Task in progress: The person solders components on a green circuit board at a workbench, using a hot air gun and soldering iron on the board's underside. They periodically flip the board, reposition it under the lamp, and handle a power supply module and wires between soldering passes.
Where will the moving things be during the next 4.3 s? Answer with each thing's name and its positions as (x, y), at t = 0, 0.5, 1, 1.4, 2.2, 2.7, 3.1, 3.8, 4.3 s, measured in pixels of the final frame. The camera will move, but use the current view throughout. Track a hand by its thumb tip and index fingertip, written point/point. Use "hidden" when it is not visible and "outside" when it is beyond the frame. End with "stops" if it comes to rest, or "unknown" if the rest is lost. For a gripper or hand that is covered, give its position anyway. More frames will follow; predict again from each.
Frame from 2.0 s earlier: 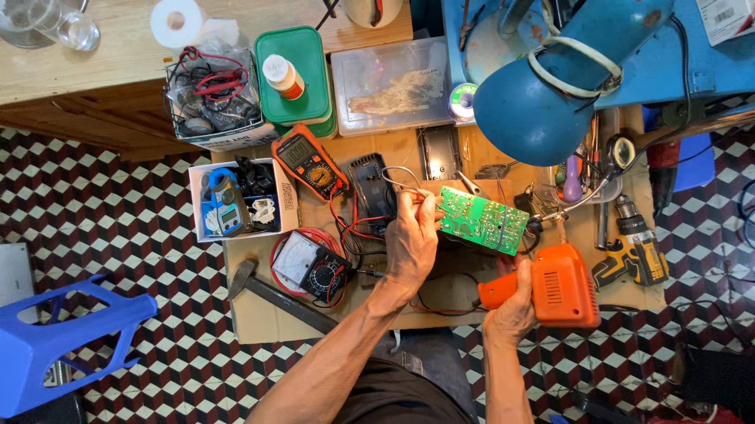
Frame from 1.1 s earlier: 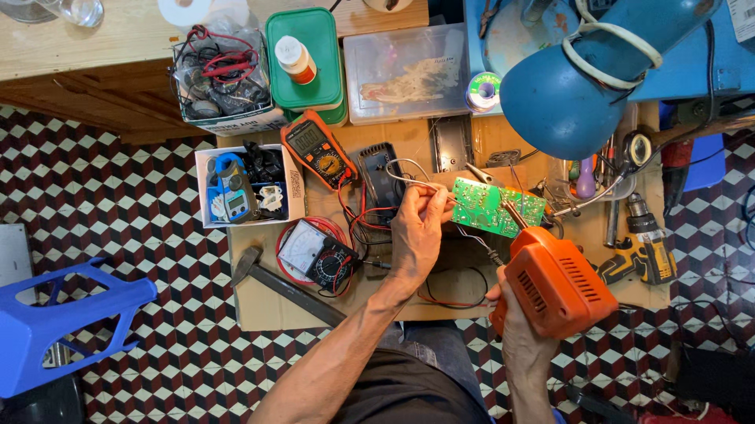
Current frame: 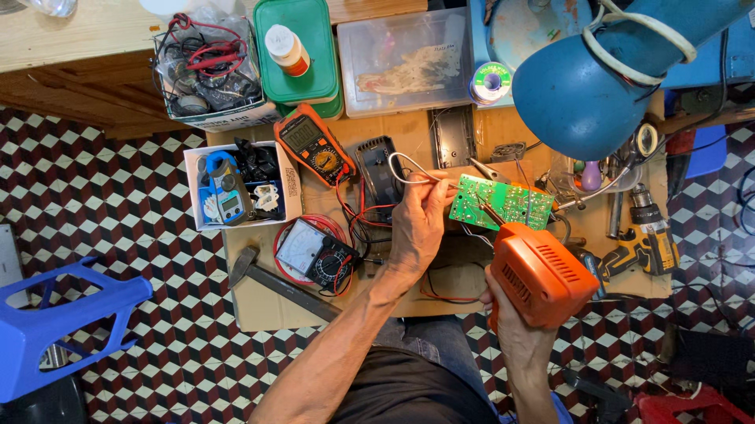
looped piece of solder wire: (409, 168) (426, 176) (423, 177) (422, 177) (425, 177) (430, 178) (435, 179) (478, 186) (495, 188)
left hand: (442, 184)/(440, 179) (454, 187)/(451, 180) (452, 189)/(450, 182) (452, 191)/(451, 182) (452, 190)/(451, 181) (456, 190)/(452, 183) (457, 192)/(453, 184) (473, 195)/(467, 187) (479, 197)/(482, 184)
right hand: (491, 276)/(495, 272) (491, 275)/(495, 267) (486, 270)/(499, 251) (488, 271)/(491, 267) (488, 271)/(491, 263) (488, 270)/(492, 265) (488, 272)/(493, 267) (487, 270)/(511, 246) (485, 273)/(507, 246)

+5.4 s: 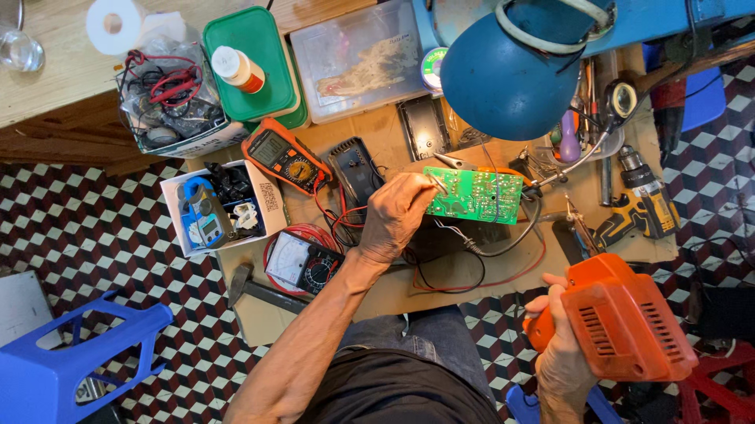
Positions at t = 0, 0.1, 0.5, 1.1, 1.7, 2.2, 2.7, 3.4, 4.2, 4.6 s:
orange soldering gun: (613, 320) (630, 328) (657, 320) (654, 313) (623, 224) (615, 192) (609, 195) stops
green circuit board: (473, 196) (473, 196) (473, 196) (473, 196) (473, 196) (473, 196) (473, 196) (473, 196) (450, 189) (453, 192)
looped piece of solder wire: (436, 184) (438, 184) (430, 197) (446, 186) (441, 196) (436, 188) (445, 185) (435, 184) (376, 220) (372, 195)
left hand: (435, 190)/(431, 184) (438, 190)/(431, 185) (444, 196)/(446, 184) (451, 193)/(440, 192) (451, 196)/(454, 180) (454, 190)/(461, 168) (443, 191)/(448, 173) (443, 191)/(438, 180) (380, 245)/(377, 243) (376, 211)/(378, 206)
right hand: (557, 291)/(587, 271) (570, 296)/(605, 277) (608, 295)/(623, 292) (604, 289)/(612, 287) (627, 248)/(670, 231) (610, 216)/(658, 197) (584, 267)/(625, 249) (569, 294)/(608, 271) (452, 218)/(452, 163) (455, 222)/(457, 161)

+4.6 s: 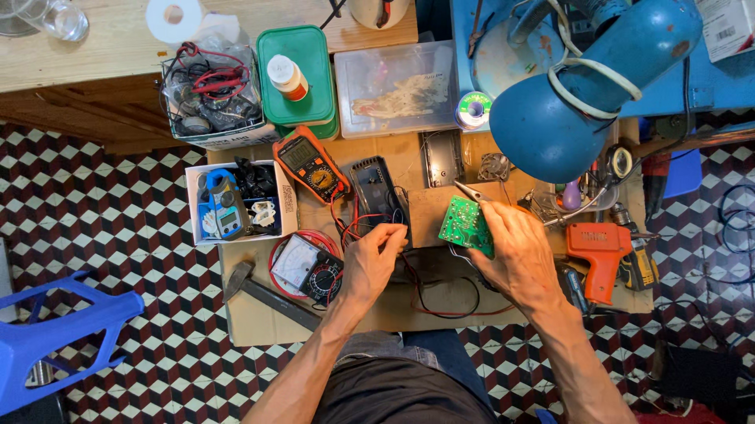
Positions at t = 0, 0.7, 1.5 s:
green circuit board: (470, 226) (501, 216) (495, 210)
left hand: (401, 233)/(401, 229) (479, 195)/(486, 183) (475, 177)/(481, 179)
right hand: (472, 254)/(484, 201) (491, 240)/(513, 191) (490, 229)/(505, 180)

